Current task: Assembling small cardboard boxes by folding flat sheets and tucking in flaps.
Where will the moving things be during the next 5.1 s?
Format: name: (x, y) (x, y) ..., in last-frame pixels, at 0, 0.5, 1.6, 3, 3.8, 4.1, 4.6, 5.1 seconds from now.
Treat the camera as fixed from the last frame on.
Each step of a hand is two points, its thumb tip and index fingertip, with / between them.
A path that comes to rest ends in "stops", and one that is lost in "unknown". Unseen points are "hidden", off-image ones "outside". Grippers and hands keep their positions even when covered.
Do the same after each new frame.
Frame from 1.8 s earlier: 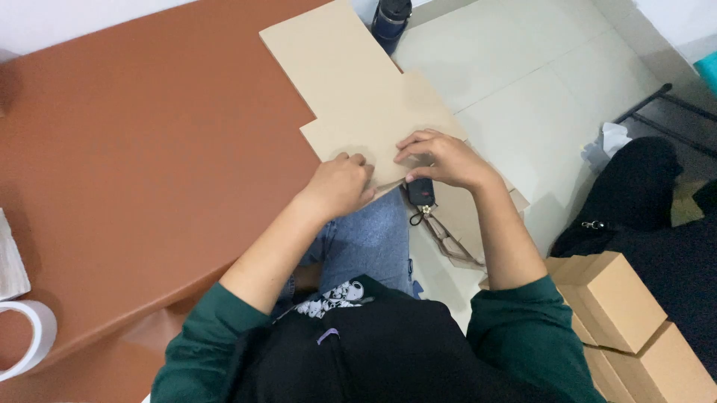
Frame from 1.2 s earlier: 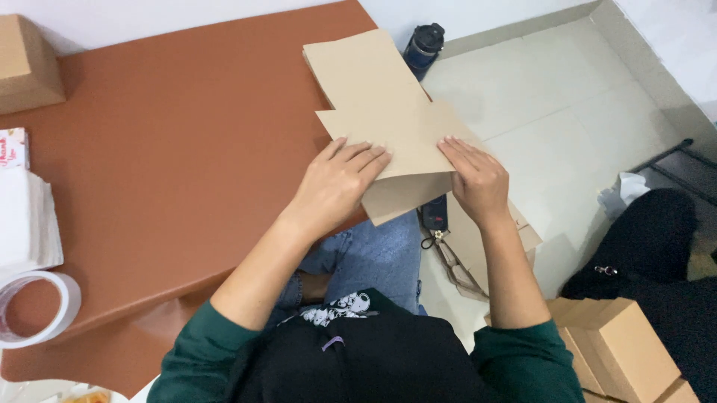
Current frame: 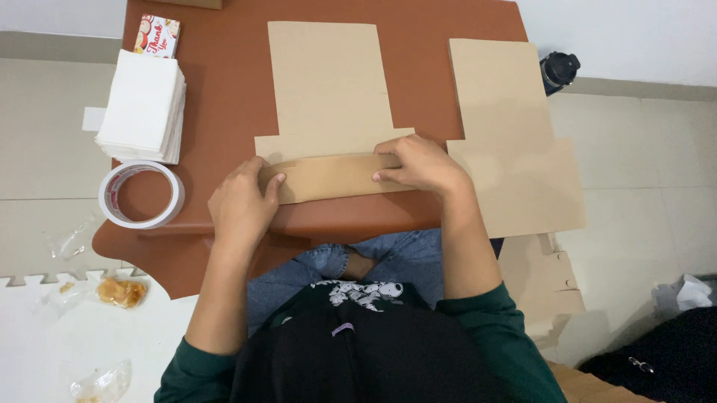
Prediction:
flat brown cardboard box blank: (335, 130) (336, 127) (341, 126) (344, 163) (344, 140) stops
left hand: (280, 178)/(268, 172) (314, 196)/(326, 168) (285, 177)/(293, 153) (274, 198)/(266, 200) (285, 138)/(255, 141) (324, 160)/(330, 136) (253, 133)/(248, 99) (289, 145)/(280, 109)
right hand: (385, 177)/(372, 160) (382, 187)/(376, 176) (302, 230)/(307, 193) (420, 197)/(421, 181) (407, 151)/(423, 129) (405, 160)/(391, 134) (283, 167)/(296, 129) (326, 187)/(336, 144)

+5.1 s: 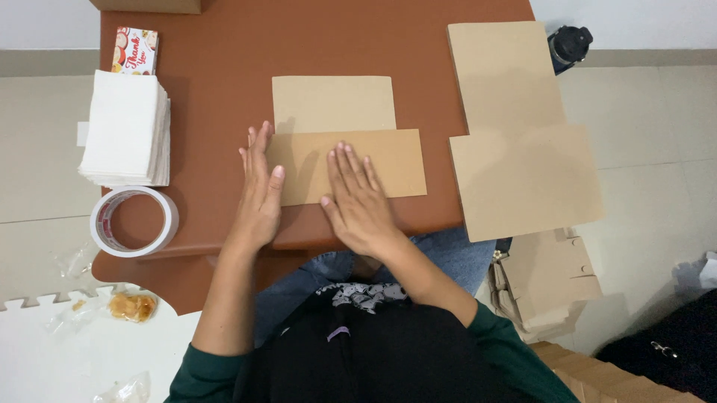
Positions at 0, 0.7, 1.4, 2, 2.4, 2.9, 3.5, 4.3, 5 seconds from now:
flat brown cardboard box blank: (338, 151) (337, 153) (325, 166) (325, 165) (322, 166) stops
left hand: (279, 165)/(266, 126) (319, 188)/(328, 164) (339, 187)/(339, 151) (339, 149)/(359, 115) (342, 149)/(375, 106) (343, 143)/(356, 116) (374, 156)/(349, 112) (365, 163)/(348, 113) (368, 157)/(348, 113)
right hand: (323, 202)/(330, 155) (390, 178)/(398, 147) (381, 180)/(403, 162) (389, 163)/(396, 151) (385, 172)/(376, 160) (379, 194)/(370, 174) (396, 202)/(385, 173) (362, 127)/(354, 104) (403, 216)/(392, 190)

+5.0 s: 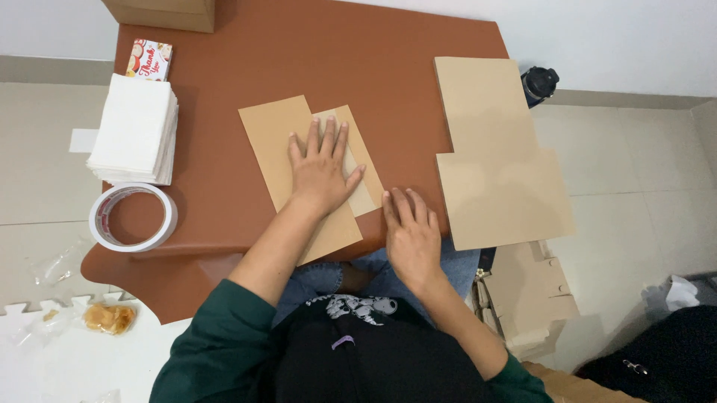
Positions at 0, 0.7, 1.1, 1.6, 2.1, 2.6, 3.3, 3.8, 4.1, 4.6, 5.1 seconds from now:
flat brown cardboard box blank: (316, 175) (316, 178) (351, 164) (324, 175) (318, 174) (316, 176) (316, 177) (317, 178) (318, 179) (333, 145) (327, 139)
left hand: (363, 168)/(345, 128) (315, 207)/(337, 172) (297, 176)/(306, 173) (300, 197)/(296, 163) (326, 185)/(318, 157) (328, 185)/(316, 152) (328, 186)/(315, 153) (329, 187)/(316, 153) (311, 178)/(301, 141) (292, 201)/(312, 170) (320, 207)/(325, 164)
right hand: (394, 222)/(384, 198) (370, 199)/(383, 180) (426, 171)/(431, 161) (375, 199)/(365, 178) (316, 234)/(325, 195) (355, 196)/(355, 171) (337, 155)/(337, 133) (376, 231)/(371, 204) (375, 214)/(373, 192) (405, 151)/(404, 153) (383, 106)/(390, 89)

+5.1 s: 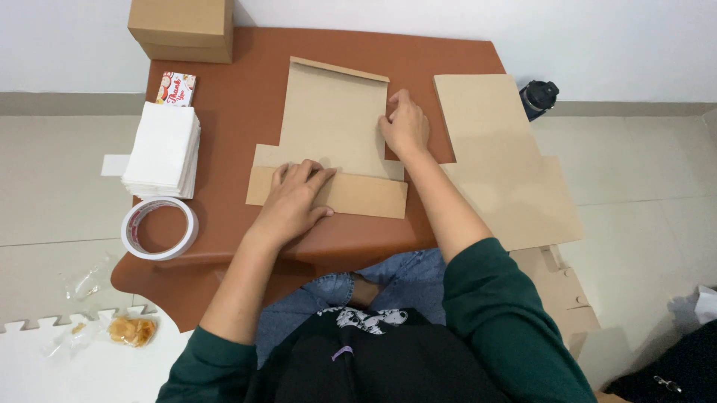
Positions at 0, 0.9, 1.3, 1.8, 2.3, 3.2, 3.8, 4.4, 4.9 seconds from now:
left hand: (327, 214)/(332, 173) (363, 247)/(362, 220) (369, 230)/(368, 210) (357, 219)/(363, 196) (358, 221)/(361, 198) (308, 249)/(261, 227) (327, 246)/(315, 217) (323, 225)/(320, 196) (338, 212)/(352, 183)
right hand: (386, 120)/(392, 104) (417, 232)/(408, 217) (411, 234)/(407, 212) (372, 256)/(363, 234) (362, 228)/(366, 202) (328, 261)/(327, 221) (346, 252)/(350, 210) (345, 248)/(338, 219) (367, 213)/(401, 178)

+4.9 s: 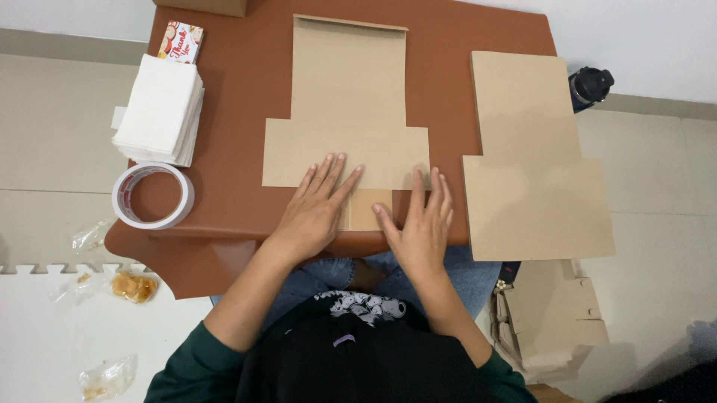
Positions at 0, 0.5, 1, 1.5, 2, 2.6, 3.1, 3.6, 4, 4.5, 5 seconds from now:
flat brown cardboard box blank: (348, 130) (355, 130) (348, 129) (348, 128) (347, 129) (350, 130) (356, 130) (359, 129) (358, 131) (359, 167) (356, 170)
left hand: (343, 202)/(361, 171) (376, 204)/(384, 181) (377, 206)/(382, 153) (376, 209)/(371, 160) (371, 209)/(334, 156) (339, 209)/(287, 161) (340, 210)/(333, 149) (347, 195)/(330, 152) (345, 146)/(333, 112) (374, 196)/(363, 149) (373, 189)/(380, 158)
right hand: (375, 206)/(416, 171) (385, 208)/(419, 168) (386, 208)/(368, 183) (367, 191)/(376, 155) (354, 182)/(366, 146) (331, 226)/(331, 186) (333, 226)/(358, 169) (333, 225)/(348, 175) (332, 226)/(349, 177) (342, 269)/(351, 226) (399, 183)/(419, 157)

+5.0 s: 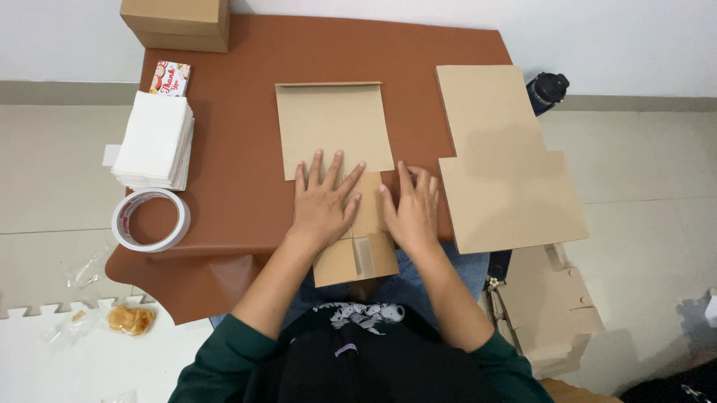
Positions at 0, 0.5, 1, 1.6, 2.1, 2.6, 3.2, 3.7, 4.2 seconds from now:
left hand: (360, 195)/(363, 167) (365, 186)/(367, 157) (365, 187)/(364, 154) (338, 182)/(328, 146) (328, 193)/(301, 158) (330, 186)/(319, 152) (324, 136)/(323, 114) (334, 118)/(350, 91) (344, 106)/(360, 87)
right hand: (383, 187)/(399, 163) (378, 183)/(389, 156) (380, 185)/(369, 152) (339, 190)/(339, 159) (336, 193)/(331, 165) (337, 193)/(331, 164) (361, 150)/(386, 121) (359, 151)/(389, 122) (355, 144)/(368, 116)

